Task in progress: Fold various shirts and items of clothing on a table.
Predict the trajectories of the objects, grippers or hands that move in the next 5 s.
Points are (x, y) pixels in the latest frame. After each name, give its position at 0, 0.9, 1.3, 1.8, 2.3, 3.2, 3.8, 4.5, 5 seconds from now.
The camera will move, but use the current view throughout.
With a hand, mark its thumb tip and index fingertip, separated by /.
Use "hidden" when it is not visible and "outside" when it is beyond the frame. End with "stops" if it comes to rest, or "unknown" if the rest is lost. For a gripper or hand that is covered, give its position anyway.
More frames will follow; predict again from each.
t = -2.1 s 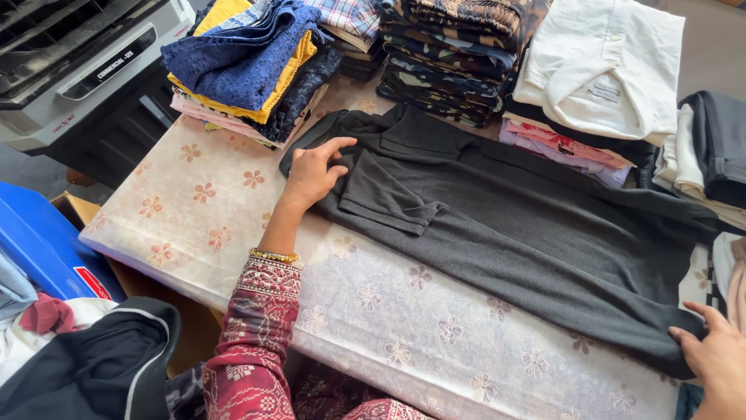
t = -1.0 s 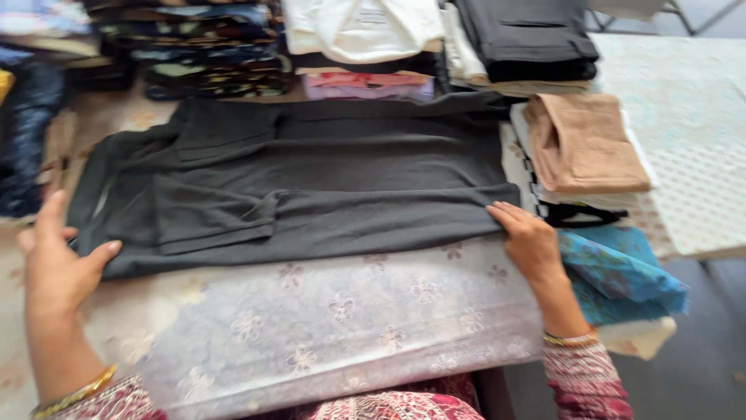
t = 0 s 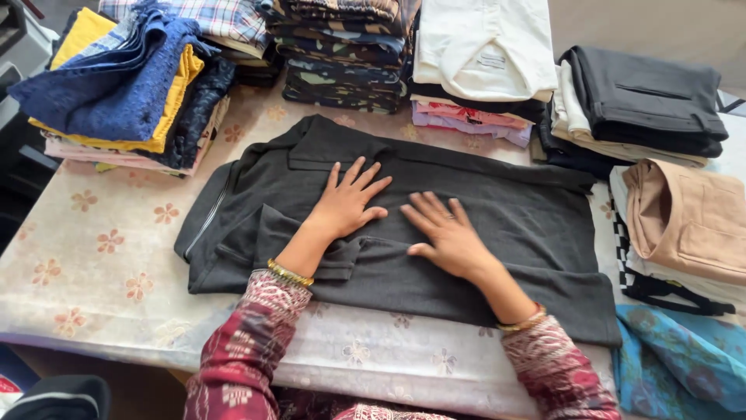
dark gray polo shirt: (396, 228) (387, 228) (394, 228) (402, 222) (400, 225) (381, 231) (378, 235) (395, 246) (395, 247)
left hand: (383, 213)/(387, 178) (381, 209)/(375, 171) (416, 245)/(425, 202) (302, 160)/(284, 123) (307, 159)/(287, 121) (290, 125)/(289, 115) (263, 184)/(271, 171) (266, 217)/(262, 204) (276, 218)/(261, 216)
right hand: (414, 252)/(411, 205) (497, 189)/(515, 161) (493, 190)/(508, 163) (494, 194)/(509, 165) (495, 195)/(509, 167) (543, 182)/(552, 172) (570, 234)/(566, 229) (572, 251)/(567, 241) (587, 247)/(579, 240)

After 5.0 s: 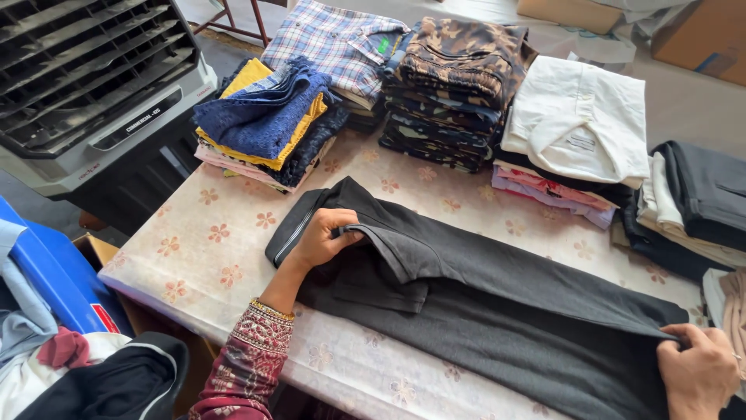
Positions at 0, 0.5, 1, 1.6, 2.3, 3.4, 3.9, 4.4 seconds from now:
dark gray polo shirt: (460, 292) (475, 298) (471, 298) (466, 289) (452, 288) stops
left hand: (364, 237)/(351, 232) (345, 194)/(355, 189) (327, 187)/(341, 183) (333, 184)/(344, 176) (328, 177)/(340, 179) (362, 212)/(362, 201) (359, 207)/(357, 197) (358, 210)/(357, 197)
right hand: (677, 346)/(667, 337) (672, 328)/(655, 306) (671, 320)/(669, 306) (484, 291)/(477, 271) (380, 258)/(382, 244) (406, 273)/(403, 261) (435, 286)/(411, 264) (415, 255)/(407, 229)

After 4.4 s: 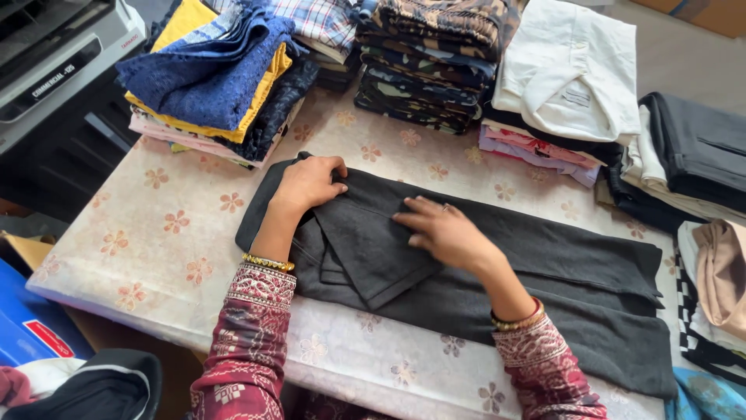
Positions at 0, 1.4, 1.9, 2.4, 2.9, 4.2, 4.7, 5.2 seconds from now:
dark gray polo shirt: (455, 268) (420, 264) (433, 266) (425, 263) (424, 263) (423, 262) (456, 261) (472, 269)
left hand: (345, 189)/(341, 175) (350, 211)/(347, 168) (449, 292)/(468, 260) (420, 272)/(454, 242) (413, 261)/(442, 246) (410, 243)/(415, 228) (337, 178)/(324, 146) (344, 179)/(357, 163)
right hand: (412, 237)/(401, 210) (644, 296)/(638, 278) (662, 290)/(656, 280) (665, 291)/(650, 269) (644, 304)/(636, 290) (583, 268)/(588, 245) (541, 259)/(558, 217) (366, 279)/(350, 239)

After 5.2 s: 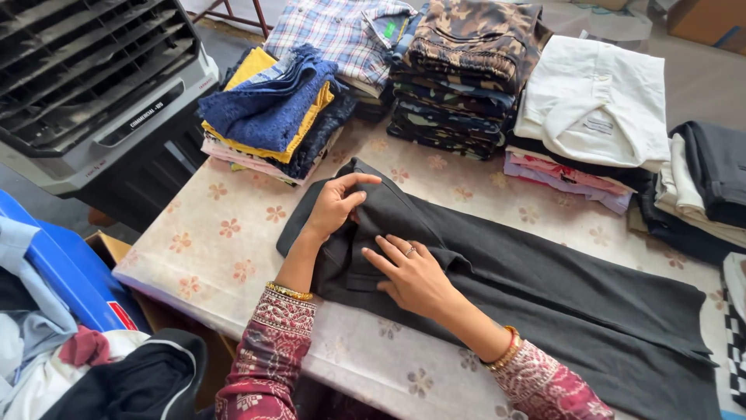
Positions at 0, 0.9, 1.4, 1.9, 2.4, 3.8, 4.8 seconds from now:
dark gray polo shirt: (484, 286) (486, 287) (489, 279) (486, 283) (485, 283) (479, 280) (474, 273)
left hand: (365, 198)/(378, 184) (354, 224)/(360, 181) (356, 205)/(363, 209) (353, 221)/(371, 212) (348, 229)/(366, 204) (335, 227)/(361, 210) (343, 225)/(344, 218)
right hand: (382, 290)/(368, 251) (383, 280)/(377, 249) (383, 278)/(372, 254) (383, 275)/(378, 254) (390, 276)/(377, 253) (404, 277)/(385, 250) (455, 262)/(435, 223)

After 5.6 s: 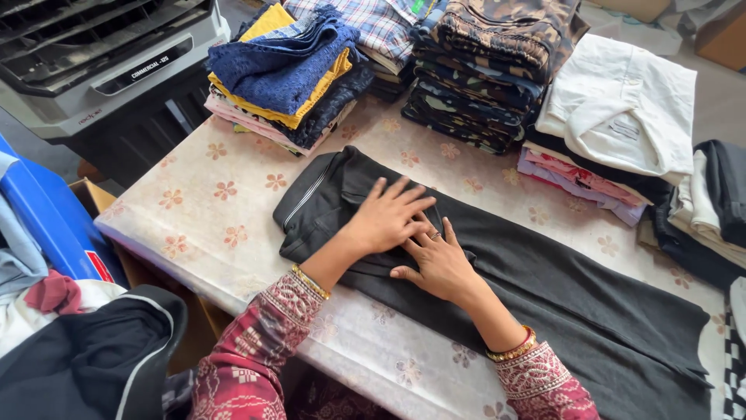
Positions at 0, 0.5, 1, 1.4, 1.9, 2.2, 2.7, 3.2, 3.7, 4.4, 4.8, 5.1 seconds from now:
dark gray polo shirt: (484, 274) (486, 279) (481, 283) (436, 270) (435, 278) (436, 277) (438, 277) (436, 269) (428, 266) (417, 263) (415, 265) (397, 252)
left hand: (419, 220)/(423, 194) (393, 194)/(382, 162) (435, 241)/(443, 213) (414, 245)/(418, 197) (423, 255)/(430, 207) stops
right hand: (391, 275)/(394, 231) (389, 276)/(389, 227) (402, 276)/(405, 245) (491, 287)/(490, 250) (667, 361)/(711, 350) (665, 365)/(703, 378) (640, 341)/(663, 327) (647, 334)/(651, 319) (586, 324)/(619, 289) (627, 349)/(658, 323) (611, 353)/(642, 311) (533, 306)/(534, 283)

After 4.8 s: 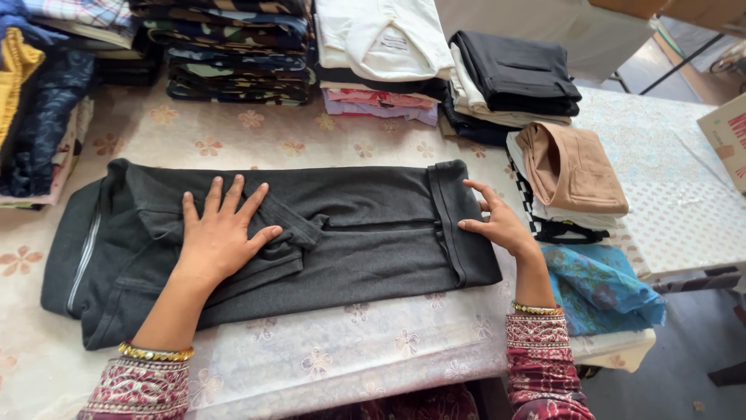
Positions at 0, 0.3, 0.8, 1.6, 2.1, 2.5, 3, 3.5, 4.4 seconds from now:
dark gray polo shirt: (280, 243) (255, 241) (235, 244) (247, 243) (238, 250) (230, 246) (218, 250) (203, 249) (229, 228)
left hand: (278, 232)/(262, 183) (278, 227)/(261, 180) (251, 211)/(247, 178) (279, 273)/(267, 232) (243, 287)/(236, 253) (181, 286)/(170, 254) (178, 297)/(130, 268) (92, 310)/(81, 281) (146, 259)/(123, 241)
right hand: (460, 225)/(466, 183) (395, 222)/(388, 203) (256, 232)/(244, 208) (261, 178)/(208, 169) (266, 181)/(229, 188) (211, 173)/(189, 167) (174, 175)/(153, 168) (133, 168)/(114, 155) (267, 154)/(248, 115)

